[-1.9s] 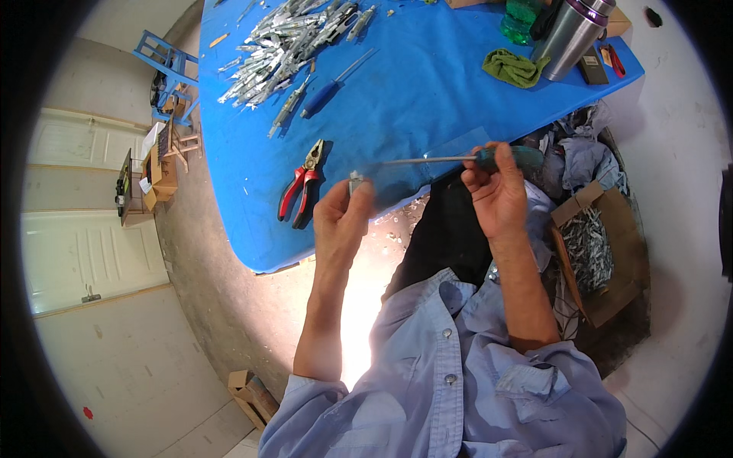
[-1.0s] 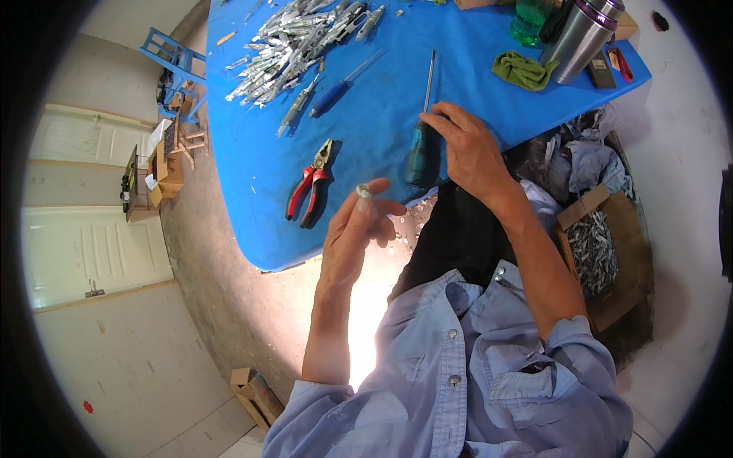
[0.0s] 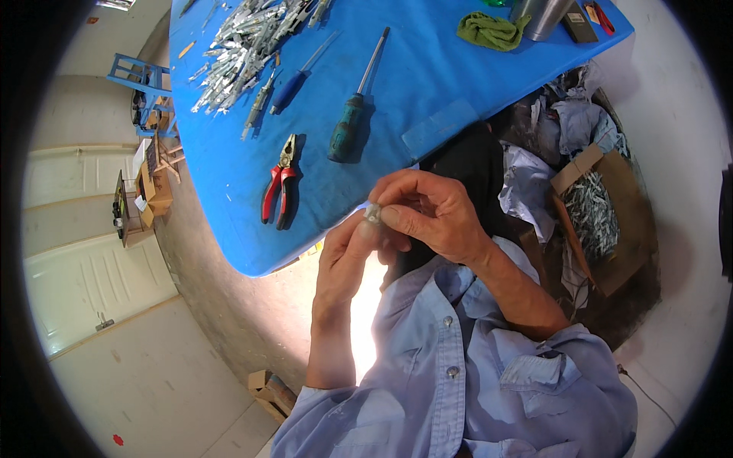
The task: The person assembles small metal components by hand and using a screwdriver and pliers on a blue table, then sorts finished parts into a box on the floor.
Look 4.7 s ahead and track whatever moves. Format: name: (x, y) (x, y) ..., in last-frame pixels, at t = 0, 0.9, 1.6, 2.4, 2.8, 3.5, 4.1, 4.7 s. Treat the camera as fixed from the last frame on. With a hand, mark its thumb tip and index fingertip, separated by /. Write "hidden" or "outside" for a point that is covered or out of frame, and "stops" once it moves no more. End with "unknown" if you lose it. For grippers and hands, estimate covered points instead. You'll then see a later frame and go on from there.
red and black pliers: (282, 177) (282, 177) (282, 177) (282, 177) (282, 177) (281, 176) (293, 219) (375, 240)
small silver metal component: (373, 214) (390, 218) (411, 216) (417, 220) (414, 215) (416, 189) (419, 192) (423, 199)
left hand: (367, 218)/(396, 216) (394, 225)/(401, 223) (408, 222)/(396, 206) (396, 216)/(393, 202) (392, 211)/(392, 194) (293, 195)/(265, 187) (292, 242)/(315, 215) (386, 262)/(383, 244)
right hand: (387, 214)/(380, 201) (406, 219)/(392, 209) (419, 209)/(402, 202) (414, 231)/(413, 206) (413, 227)/(412, 201) (414, 199)/(408, 187) (415, 202)/(413, 186) (418, 205)/(418, 185)

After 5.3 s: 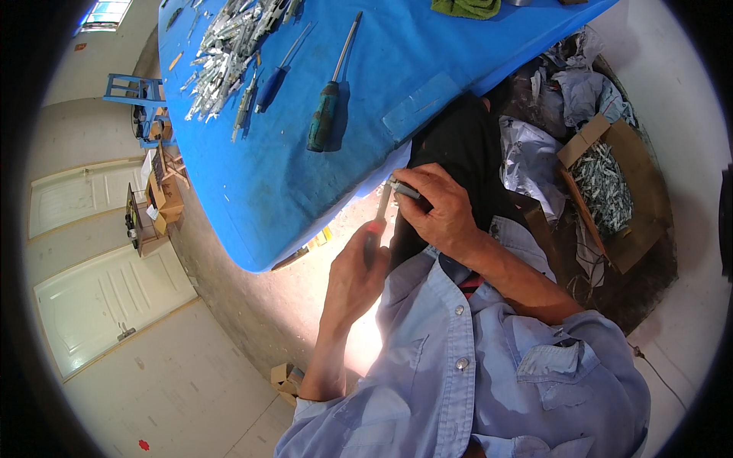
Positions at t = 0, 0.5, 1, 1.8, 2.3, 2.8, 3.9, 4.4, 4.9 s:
red and black pliers: (376, 227) (376, 230) (377, 236) (378, 234) (381, 232) (383, 233) (378, 232) (375, 234) (407, 235)
small silver metal component: (404, 189) (401, 195) (396, 199) (411, 184) (405, 191) (402, 192) (411, 175) (419, 179) (424, 169)
left hand: (382, 247)/(376, 230) (382, 249)/(374, 232) (387, 250)/(385, 242) (388, 251)/(381, 238) (391, 248)/(385, 236) (392, 250)/(389, 239) (387, 245)/(382, 231) (385, 246)/(382, 232) (407, 253)/(394, 222)
right hand: (401, 195)/(399, 171) (402, 200)/(395, 182) (402, 201)/(394, 185) (406, 193)/(402, 174) (400, 199)/(398, 178) (400, 200)/(398, 182) (421, 168)/(401, 177) (429, 164)/(399, 177) (439, 155)/(412, 163)

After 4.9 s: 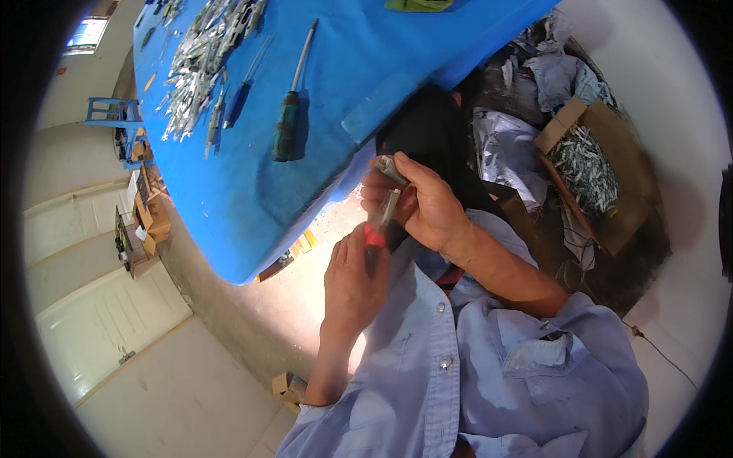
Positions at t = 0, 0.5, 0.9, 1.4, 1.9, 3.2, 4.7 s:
red and black pliers: (376, 236) (384, 222) (390, 215) (397, 210) (403, 204) (410, 199) (265, 185)
small silver metal component: (389, 168) (496, 135) (611, 151) (634, 166) (639, 174) (649, 178) (566, 116)
left hand: (381, 253)/(366, 224) (388, 241)/(371, 210) (389, 232)/(377, 207) (392, 225)/(380, 201) (396, 219)/(383, 195) (400, 215)/(389, 192) (278, 196)/(261, 185)
right hand: (404, 153)/(377, 163) (507, 129)/(490, 125) (617, 146)/(605, 140) (639, 164)/(634, 162) (647, 174)/(636, 166) (649, 169)/(637, 169) (577, 106)/(551, 103)

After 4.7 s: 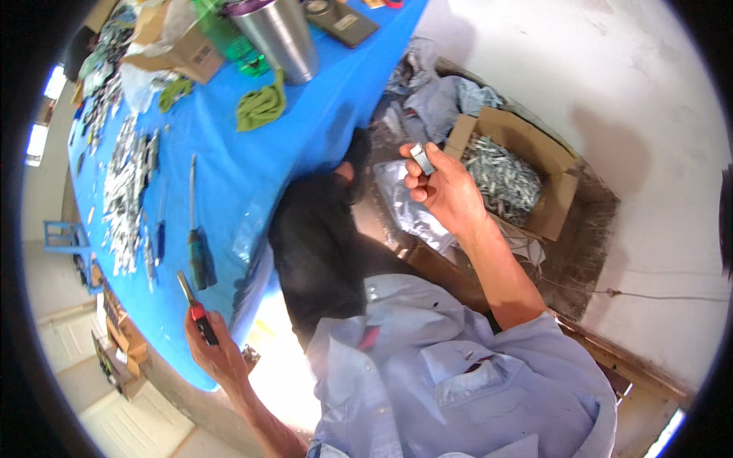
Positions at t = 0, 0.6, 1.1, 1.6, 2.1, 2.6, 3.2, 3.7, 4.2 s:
small silver metal component: (421, 159) (324, 243) (315, 275) (314, 278) (315, 277) (322, 275) (320, 285) (315, 283) (308, 286)
left hand: (211, 315)/(197, 308) (212, 313)/(197, 307) (317, 286)/(312, 269) (317, 288)/(310, 285) (303, 283)/(308, 281) (315, 288)/(306, 278) (315, 297)/(311, 286) (307, 294)/(304, 284) (302, 295)/(298, 287)
right hand: (429, 145)/(404, 154) (330, 236)/(315, 232) (323, 279)/(315, 264) (321, 277)/(314, 268) (320, 269)/(312, 270) (323, 263)/(318, 273) (317, 275)/(327, 284) (314, 276)/(318, 285) (313, 290)/(308, 285)

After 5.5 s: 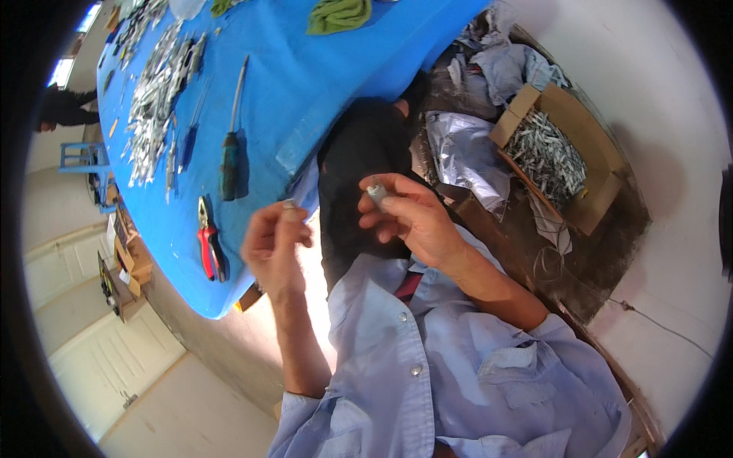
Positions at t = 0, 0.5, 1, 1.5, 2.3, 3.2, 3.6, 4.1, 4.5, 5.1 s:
small silver metal component: (378, 196) (374, 187) (370, 179) (347, 193) (322, 224) (315, 232) (277, 268) (277, 309) hidden hidden
left hand: (287, 209)/(291, 207) (431, 161)/(435, 130) (293, 202)/(304, 202) (293, 216)/(300, 209) (301, 223)/(314, 220) (318, 244)/(319, 226) (276, 276)/(282, 262) (278, 310)/(284, 310) (234, 323)/(237, 321) (219, 272)/(199, 273)
right hand: (383, 196)/(364, 185) (384, 186)/(368, 165) (373, 188)/(358, 170) (354, 203)/(331, 180) (334, 220)/(310, 206) (315, 229)/(315, 222) (285, 266)/(276, 245) (303, 250)/(302, 242) (304, 249)/(302, 240) (290, 225)/(287, 216)

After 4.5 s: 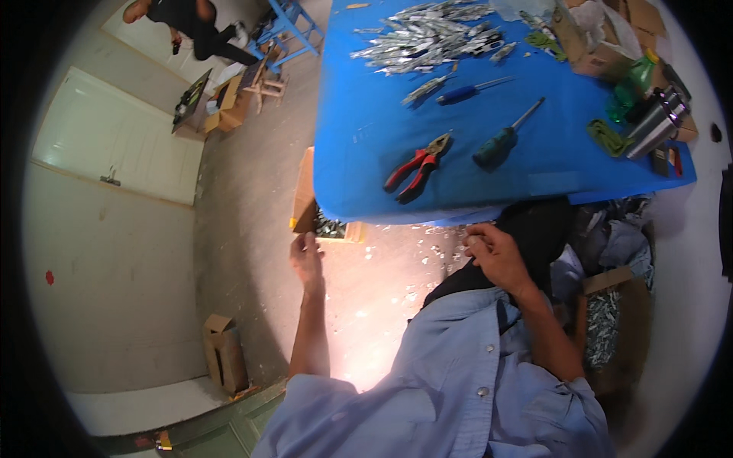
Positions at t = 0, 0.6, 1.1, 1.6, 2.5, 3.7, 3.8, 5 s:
red and black pliers: (423, 161) (423, 161) (427, 162) (427, 167) (348, 139) stops
left hand: (309, 233)/(306, 234) (392, 190)/(373, 172) (432, 185)/(413, 160) (431, 186)/(413, 163) (356, 146)/(339, 141) stops
right hand: (469, 241)/(466, 234) (493, 218)/(488, 210) (551, 140)/(548, 135) (549, 141)/(546, 136) (547, 144)/(544, 138) stops

